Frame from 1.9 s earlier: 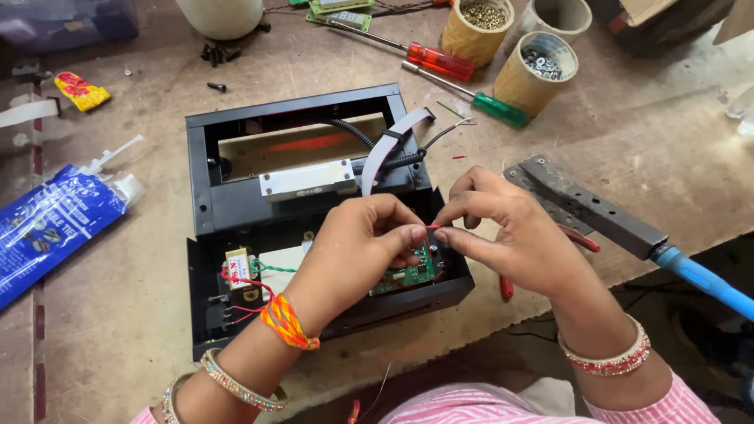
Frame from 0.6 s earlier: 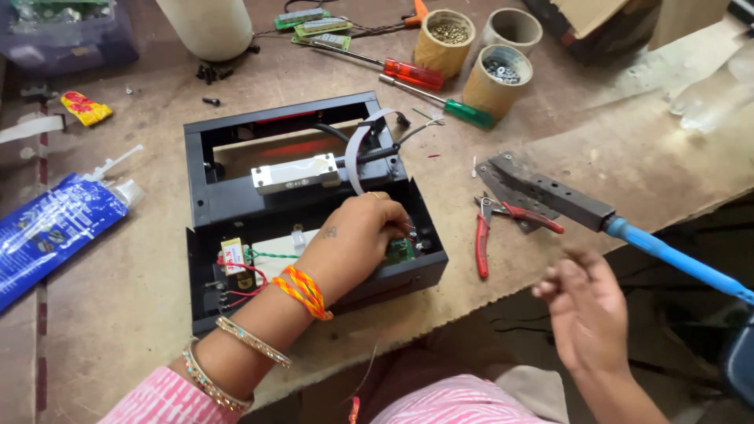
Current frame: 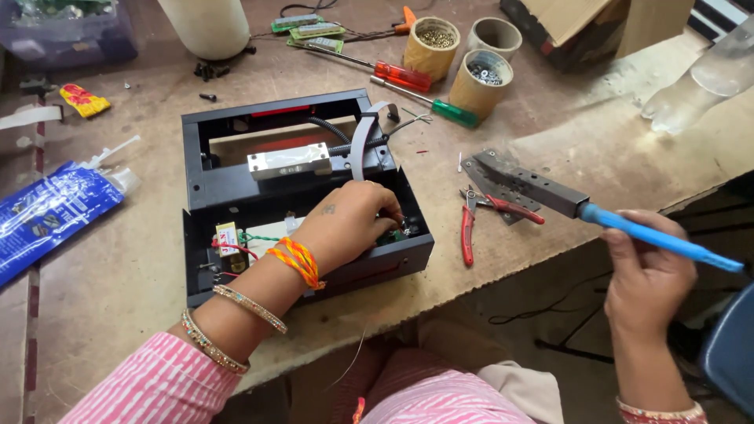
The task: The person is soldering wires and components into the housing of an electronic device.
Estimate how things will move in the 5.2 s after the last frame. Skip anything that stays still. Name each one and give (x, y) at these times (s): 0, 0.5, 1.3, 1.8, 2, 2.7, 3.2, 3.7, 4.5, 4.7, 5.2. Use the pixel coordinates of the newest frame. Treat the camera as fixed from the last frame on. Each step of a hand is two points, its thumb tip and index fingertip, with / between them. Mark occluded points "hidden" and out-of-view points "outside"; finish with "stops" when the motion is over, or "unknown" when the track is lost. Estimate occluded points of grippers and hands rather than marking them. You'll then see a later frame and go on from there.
blue soldering iron: (603, 217) (692, 143) (530, 202) (496, 207) (491, 212) (486, 229) (478, 225) (479, 226) (480, 221) (481, 230) (458, 229)
right hand: (617, 232)/(637, 226) (697, 147)/(689, 131) (553, 211)/(553, 179) (524, 220)/(508, 195) (519, 225)/(504, 203) (515, 234)/(498, 225) (509, 241)/(504, 233) (516, 230)/(494, 225) (523, 232)/(497, 228) (526, 237)/(498, 234) (491, 254)/(487, 243)

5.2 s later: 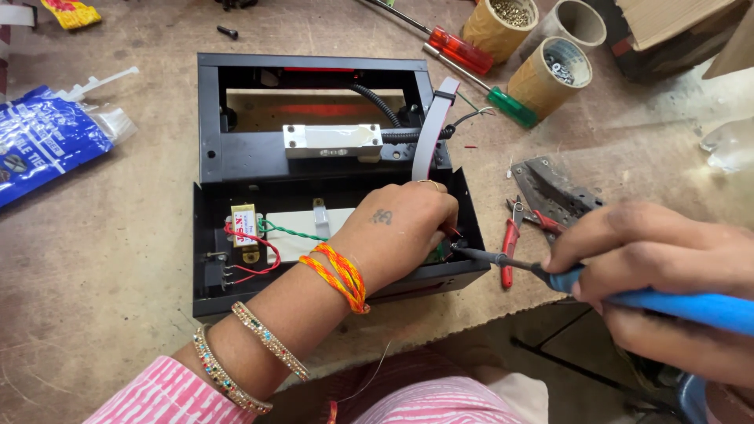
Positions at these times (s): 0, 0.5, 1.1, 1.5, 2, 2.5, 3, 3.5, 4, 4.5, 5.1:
blue soldering iron: (568, 283) (563, 279) (553, 278) (547, 285) (569, 278) (674, 181) (597, 133) (556, 136) (549, 133) (545, 135) (547, 141)
right hand: (598, 318)/(607, 310) (600, 308)/(602, 298) (587, 305)/(567, 293) (590, 310)/(565, 297) (616, 308)/(586, 305) (713, 201)/(717, 168) (635, 122)/(635, 103) (598, 113)/(586, 111) (589, 113)/(581, 110) (582, 118)/(573, 114) (587, 127)/(578, 123)

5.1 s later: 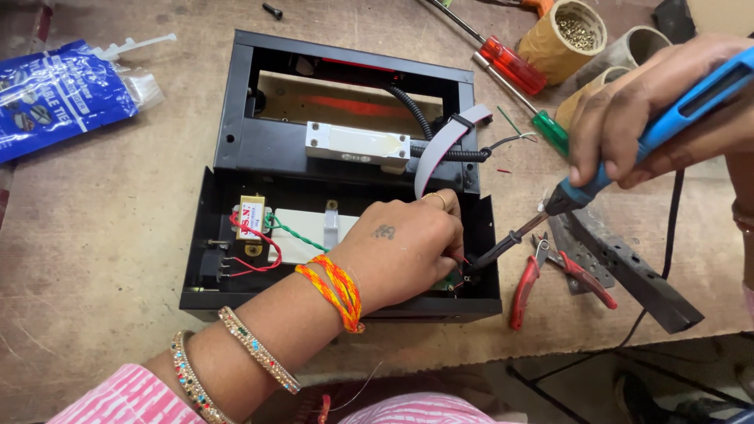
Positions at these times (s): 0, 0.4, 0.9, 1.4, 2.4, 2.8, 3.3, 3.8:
blue soldering iron: (586, 188) (585, 197) (567, 177) (571, 177) (571, 179) (569, 195) (537, 157) (540, 158)
right hand: (634, 182)/(626, 177) (638, 189)/(636, 191) (623, 169)/(605, 165) (622, 167)/(606, 162) (623, 168)/(610, 168) (626, 180)/(609, 191) (576, 137)/(554, 135) (584, 135)/(561, 137)

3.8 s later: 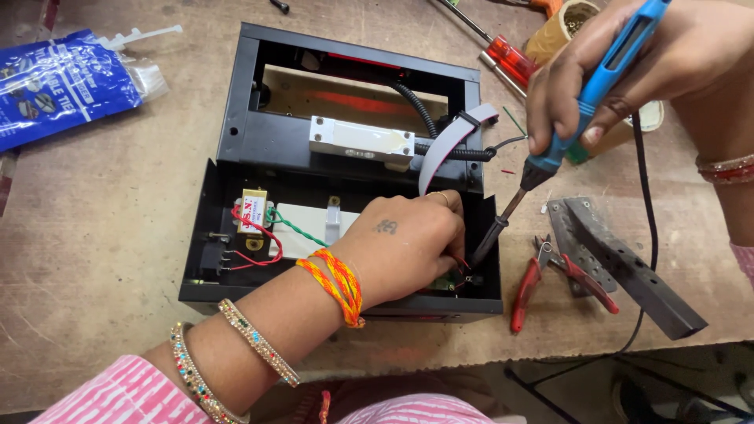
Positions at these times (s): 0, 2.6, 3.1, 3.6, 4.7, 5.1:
blue soldering iron: (548, 159) hidden hidden outside (671, 299) (650, 304)
left hand: (450, 266)/(448, 258) (451, 265)/(454, 261) (452, 268)/(455, 263) (456, 262)/(471, 254) (453, 258)/(460, 259) (453, 258)/(460, 259)

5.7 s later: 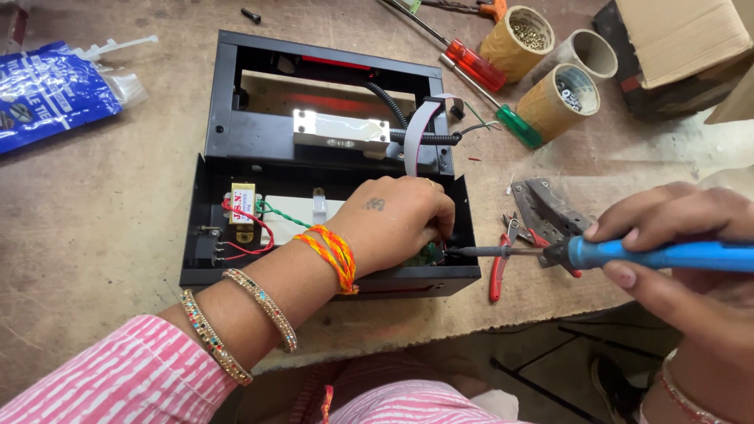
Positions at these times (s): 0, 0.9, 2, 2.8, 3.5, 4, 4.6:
blue soldering iron: (589, 252) (695, 247) (707, 261) (704, 262) outside (665, 294) (665, 294)
thin red wire: (441, 241) (447, 238) (460, 237) (462, 237) (475, 219) stops
left hand: (432, 233)/(439, 232) (438, 232)/(445, 232) (446, 232)/(454, 231) (448, 231)/(456, 230) (438, 182)/(437, 168) (422, 172)/(422, 156) (416, 173)/(423, 146)
right hand: (613, 263)/(641, 235) (734, 246)/(749, 229) (742, 260)/outside (740, 264)/(745, 263) outside (610, 307)/(624, 296) (499, 133)/(500, 117)

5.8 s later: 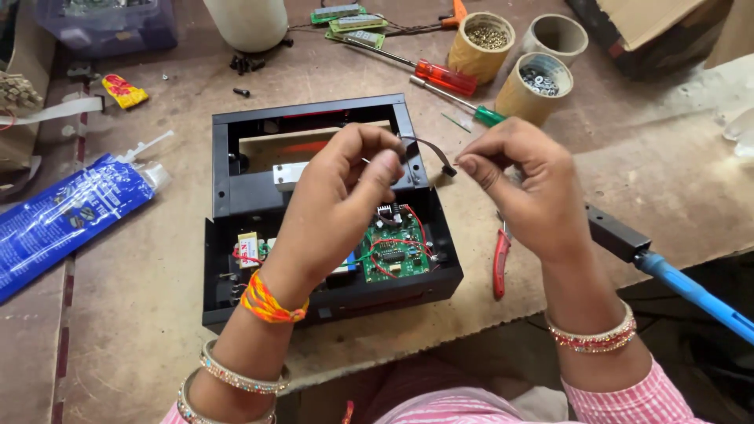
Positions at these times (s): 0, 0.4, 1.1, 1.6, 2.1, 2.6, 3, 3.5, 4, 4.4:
black load cell cable: (406, 148) (452, 186) (457, 224) (462, 223) (459, 168) (447, 153) (444, 172) (441, 185) (422, 186) (419, 182)
left hand: (398, 161)/(405, 156) (438, 197)/(441, 187) (445, 232)/(450, 219) (448, 220)/(448, 211) (449, 176)/(449, 183) (444, 174)/(443, 158) (441, 188)/(444, 175) (430, 193)/(435, 187) (411, 194)/(410, 177) (410, 190)/(409, 175)
right hand: (461, 164)/(466, 157) (493, 183)/(489, 161) (494, 209)/(483, 194) (479, 201)/(476, 203) (475, 172)/(462, 157) (473, 151)/(470, 146) (515, 145)/(485, 142) (467, 175)/(461, 164) (444, 177)/(432, 179) (439, 177)/(426, 178)

